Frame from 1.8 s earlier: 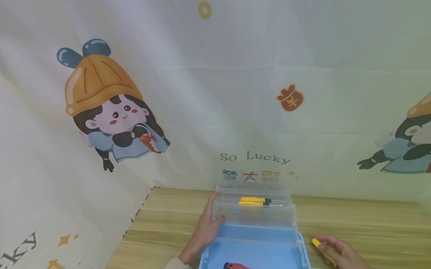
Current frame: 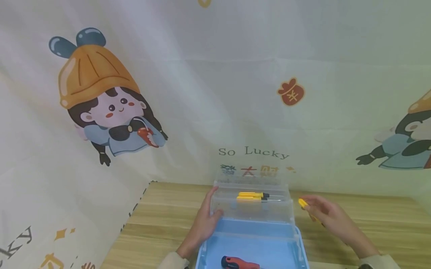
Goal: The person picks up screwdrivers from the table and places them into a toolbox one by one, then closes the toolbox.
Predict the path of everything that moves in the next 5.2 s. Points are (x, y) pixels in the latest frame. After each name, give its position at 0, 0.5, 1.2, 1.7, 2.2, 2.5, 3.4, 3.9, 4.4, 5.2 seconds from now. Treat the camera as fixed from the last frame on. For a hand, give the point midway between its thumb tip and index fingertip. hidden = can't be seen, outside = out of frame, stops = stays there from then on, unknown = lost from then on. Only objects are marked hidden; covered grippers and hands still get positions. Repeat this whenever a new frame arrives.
yellow-handled screwdriver: (310, 210) (300, 199) (284, 189) (278, 185) (273, 181) (268, 182) (259, 182) (254, 184) (252, 185) (251, 187)
right hand: (291, 197) (282, 190) (268, 183) (262, 179) (257, 177) (253, 177) (244, 178) (239, 180) (237, 180) (236, 182)

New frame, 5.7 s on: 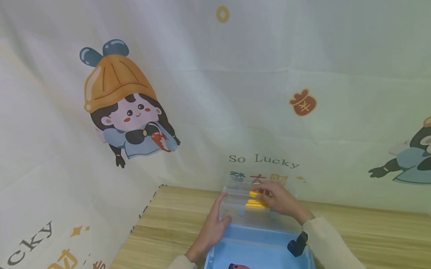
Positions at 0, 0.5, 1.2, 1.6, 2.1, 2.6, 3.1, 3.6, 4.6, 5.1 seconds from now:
yellow-handled screwdriver: (261, 195) (261, 194) (261, 194) (260, 196) (272, 201) stops
left hand: (223, 198) (222, 198) (222, 198) (222, 198) (223, 198) (223, 196) (219, 193) (213, 189) (211, 189) (209, 188)
right hand: (244, 190) (246, 187) (247, 186) (248, 186) (252, 185) (263, 184) (282, 185) (295, 192) (288, 191) (295, 193)

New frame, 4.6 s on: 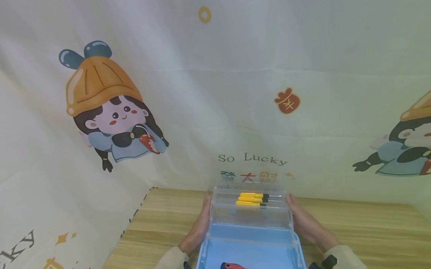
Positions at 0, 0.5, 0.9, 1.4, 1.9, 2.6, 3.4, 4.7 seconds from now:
left hand: (202, 189) (200, 188) (199, 189) (198, 189) (197, 190) (193, 188) (191, 185) (191, 185)
right hand: (277, 189) (285, 189) (287, 190) (286, 189) (288, 189) (288, 190) (292, 182) (282, 184)

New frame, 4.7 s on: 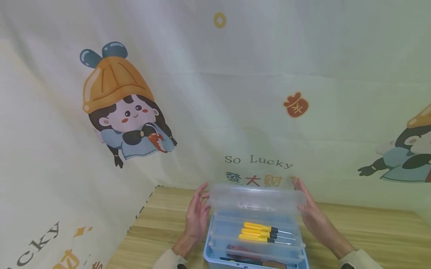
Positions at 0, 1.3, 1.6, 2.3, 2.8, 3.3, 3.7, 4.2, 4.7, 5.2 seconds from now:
blue toolbox with clear lid: (256, 229) (257, 231) (257, 232) (258, 233) (259, 234) (258, 234) (259, 235) (258, 236) stops
left hand: (198, 184) (206, 187) (208, 190) (213, 197) (213, 200) (214, 204) (214, 210) (214, 215) stops
right hand: (288, 186) (286, 193) (286, 196) (286, 202) (287, 207) (288, 211) (287, 217) (286, 225) (285, 229) (284, 230)

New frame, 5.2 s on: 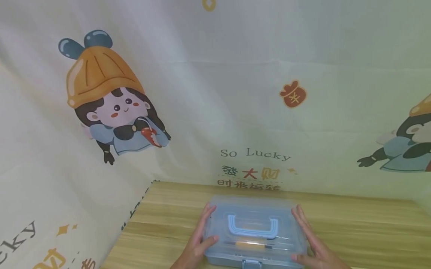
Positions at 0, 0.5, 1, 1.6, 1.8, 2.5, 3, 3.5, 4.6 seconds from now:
left hand: (212, 213) (215, 212) (227, 208) (239, 208) (239, 208) unknown
right hand: (282, 224) (278, 223) (264, 217) (247, 221) (245, 225) (243, 234) (244, 236) (243, 254) (233, 262)

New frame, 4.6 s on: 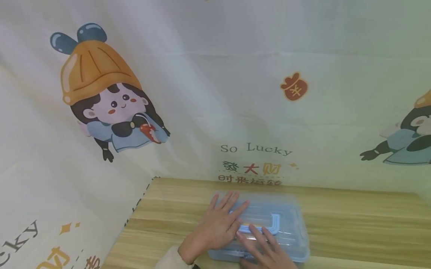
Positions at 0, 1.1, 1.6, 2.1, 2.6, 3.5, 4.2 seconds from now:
right hand: (234, 258) (235, 251) (239, 242) (239, 231) (240, 228) (240, 230) (241, 236)

